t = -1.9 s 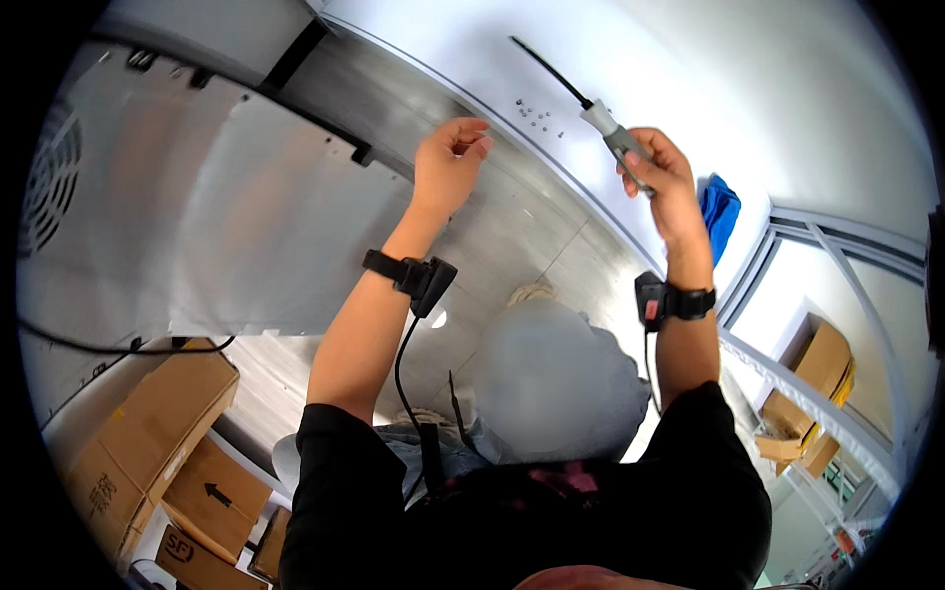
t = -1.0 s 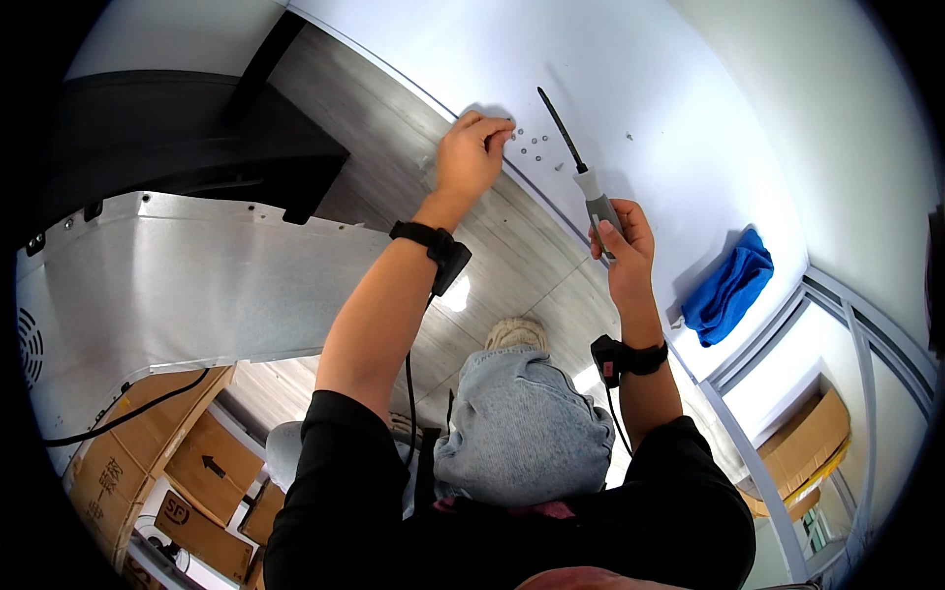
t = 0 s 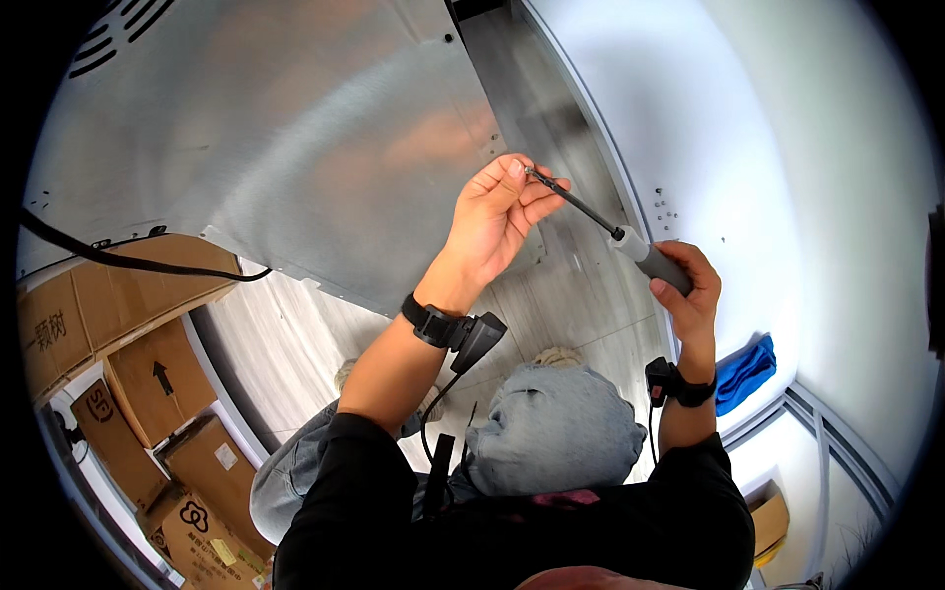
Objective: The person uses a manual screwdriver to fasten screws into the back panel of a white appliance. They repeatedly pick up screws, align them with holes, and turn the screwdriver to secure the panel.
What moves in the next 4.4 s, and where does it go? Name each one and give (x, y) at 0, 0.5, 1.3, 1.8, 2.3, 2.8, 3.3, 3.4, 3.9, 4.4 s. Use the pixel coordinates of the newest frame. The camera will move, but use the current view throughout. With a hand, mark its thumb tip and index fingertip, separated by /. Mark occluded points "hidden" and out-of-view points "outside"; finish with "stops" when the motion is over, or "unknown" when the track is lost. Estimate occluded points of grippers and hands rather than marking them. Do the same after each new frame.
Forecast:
gray-handled screwdriver: (632, 245) (638, 214) (568, 198) (544, 175) (537, 174) (538, 171) (542, 167) (545, 163) (547, 162) (555, 153)
small silver screw: (527, 170) (476, 124) (473, 75) (480, 52) (479, 45) stops
left hand: (511, 160)/(530, 167) (463, 114)/(487, 123) (465, 66)/(488, 81) (470, 48)/(492, 55) (473, 46)/(491, 51) stops
right hand: (650, 281)/(660, 247) (676, 267)/(699, 229) (592, 270)/(629, 242) (555, 250)/(595, 224) (542, 247)/(582, 227) (541, 246)/(582, 224) (548, 245)/(600, 217) (557, 239)/(608, 214) (572, 242)/(611, 214) (591, 229)/(619, 220)

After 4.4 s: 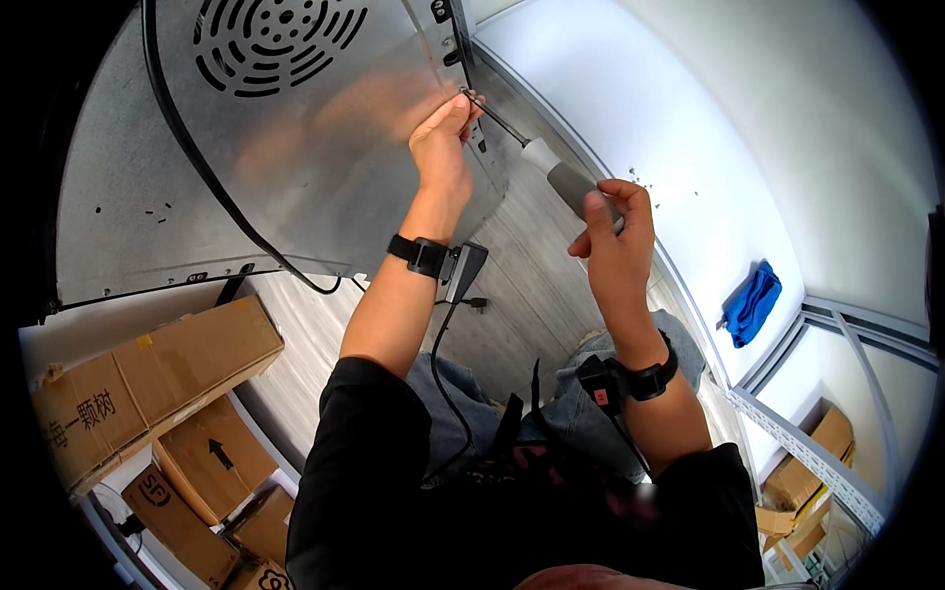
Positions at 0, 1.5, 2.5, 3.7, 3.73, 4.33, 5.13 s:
gray-handled screwdriver: (540, 155) (535, 166) (530, 167) (530, 163) (530, 164) (544, 166) (707, 197)
left hand: (463, 97)/(473, 93) (467, 95)/(477, 91) (467, 104)/(482, 99) (476, 99)/(488, 102) (474, 99)/(486, 103) (467, 107)/(487, 99) (601, 193)/(602, 182)
right hand: (580, 197)/(597, 188) (568, 200)/(574, 208) (548, 196)/(553, 211) (564, 185)/(561, 202) (564, 186)/(560, 203) (604, 177)/(571, 221) (723, 223)/(706, 211)

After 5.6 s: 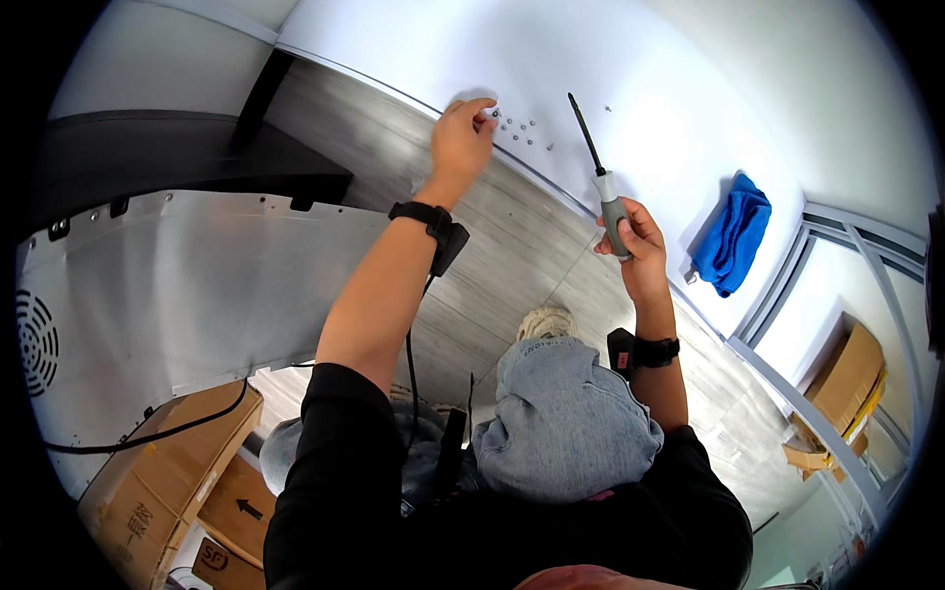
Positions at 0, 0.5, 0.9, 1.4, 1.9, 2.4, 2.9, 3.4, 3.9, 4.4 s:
gray-handled screwdriver: (607, 189) (598, 186) (593, 188) (597, 188) (490, 199) (412, 221) (370, 226) (242, 390) (246, 419) (276, 396)
small silver screw: (496, 112) (497, 116) (502, 122) (478, 99) (365, 164) (301, 230) (283, 240) (220, 416) (209, 379) (203, 361)
left hand: (490, 122)/(491, 104) (492, 120)/(498, 110) (497, 120)/(495, 117) (477, 94)/(479, 95) (356, 166)/(365, 160) (289, 231)/(299, 223) (273, 240)/(286, 233) (210, 412)/(222, 409) (201, 378)/(212, 369) (196, 359)/(205, 351)
right hand: (622, 219)/(611, 202) (615, 215)/(603, 200) (611, 217)/(599, 201) (611, 218)/(602, 201) (523, 222)/(512, 197) (449, 235)/(434, 208) (424, 231)/(390, 203) (276, 403)/(222, 378) (276, 444)/(251, 412) (311, 427)/(293, 400)

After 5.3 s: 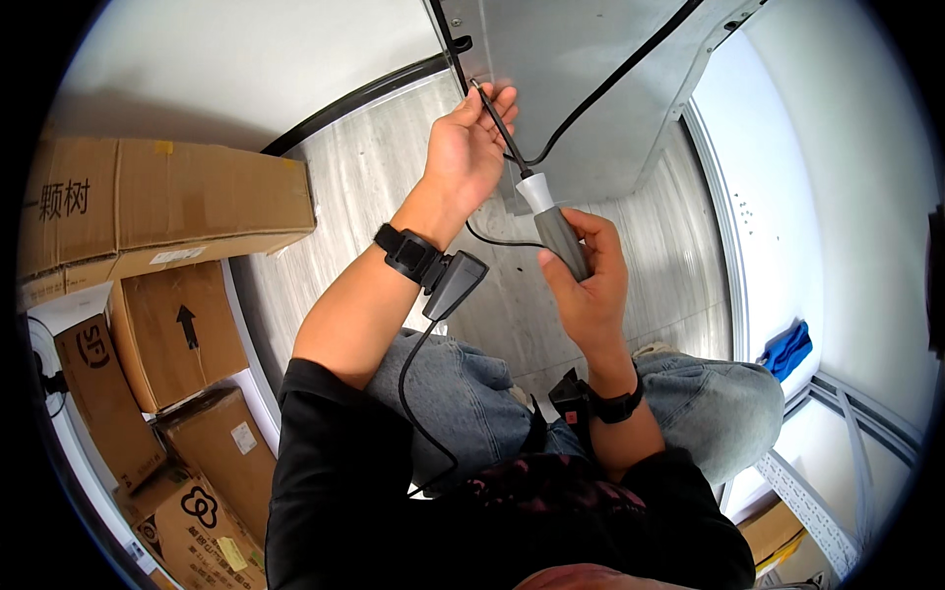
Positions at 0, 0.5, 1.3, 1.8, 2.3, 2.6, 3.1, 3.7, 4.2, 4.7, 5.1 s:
gray-handled screwdriver: (536, 193) (523, 193) (529, 187) (525, 187) (524, 186) (517, 187) (515, 191) (526, 182) stops
right hand: (544, 253)/(565, 215) (531, 253)/(547, 219) (549, 223)/(543, 229) (542, 226)/(536, 232) (548, 217)/(534, 232) (546, 218)/(519, 233) (544, 214)/(513, 238) (563, 214)/(527, 226) (568, 203)/(522, 226) (550, 211)/(518, 227) (558, 209)/(528, 207)

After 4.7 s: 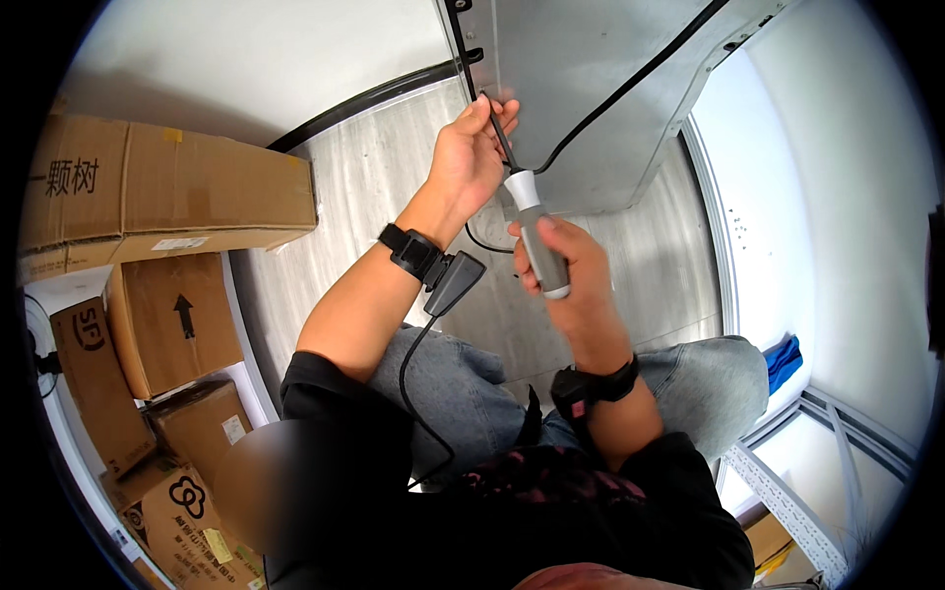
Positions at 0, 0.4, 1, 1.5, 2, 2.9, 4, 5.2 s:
gray-handled screwdriver: (523, 190) (524, 184) (575, 194) (868, 214) (800, 272) (749, 304) (686, 218) (705, 218)
small silver screw: hidden hidden hidden hidden hidden (715, 211) (611, 181) (632, 172)
left hand: (481, 100)/(497, 106) (481, 106)/(501, 96) (499, 120)/(512, 99) (517, 145)/(527, 132) (678, 227)/(691, 230) (718, 208)/(714, 208) (605, 176)/(615, 179) (628, 166)/(638, 173)
right hand: (548, 217)/(517, 231) (556, 215)/(527, 213) (621, 232)/(576, 227) (895, 273)/(865, 224) (806, 298)/(798, 285) (749, 327)/(748, 313) (707, 240)/(702, 217) (724, 238)/(723, 224)

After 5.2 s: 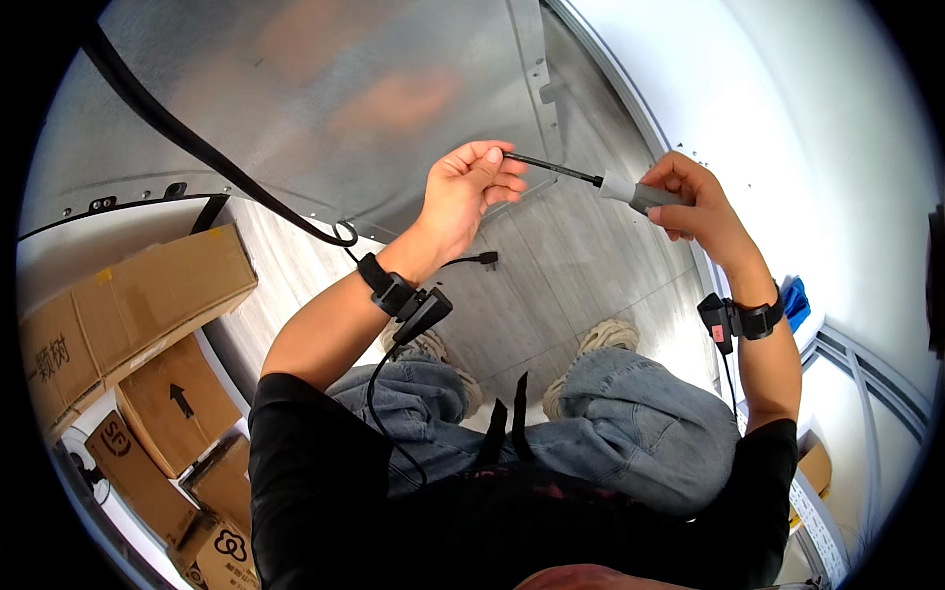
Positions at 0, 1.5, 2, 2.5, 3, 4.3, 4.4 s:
gray-handled screwdriver: (619, 189) (568, 211) (567, 208) (568, 190) (551, 169) stops
small silver screw: (502, 153) (514, 129) (517, 126) (535, 110) (519, 91) (516, 83) (516, 84)
left hand: (494, 148)/(512, 150) (518, 131)/(534, 135) (515, 137)/(529, 143) (477, 93)/(489, 105) (473, 85)/(486, 103) stops
right hand: (653, 212)/(649, 190) (579, 241)/(586, 224) (577, 239)/(585, 221) (573, 219)/(581, 205) (556, 198)/(566, 184) (553, 190)/(562, 178) (553, 190)/(562, 177)

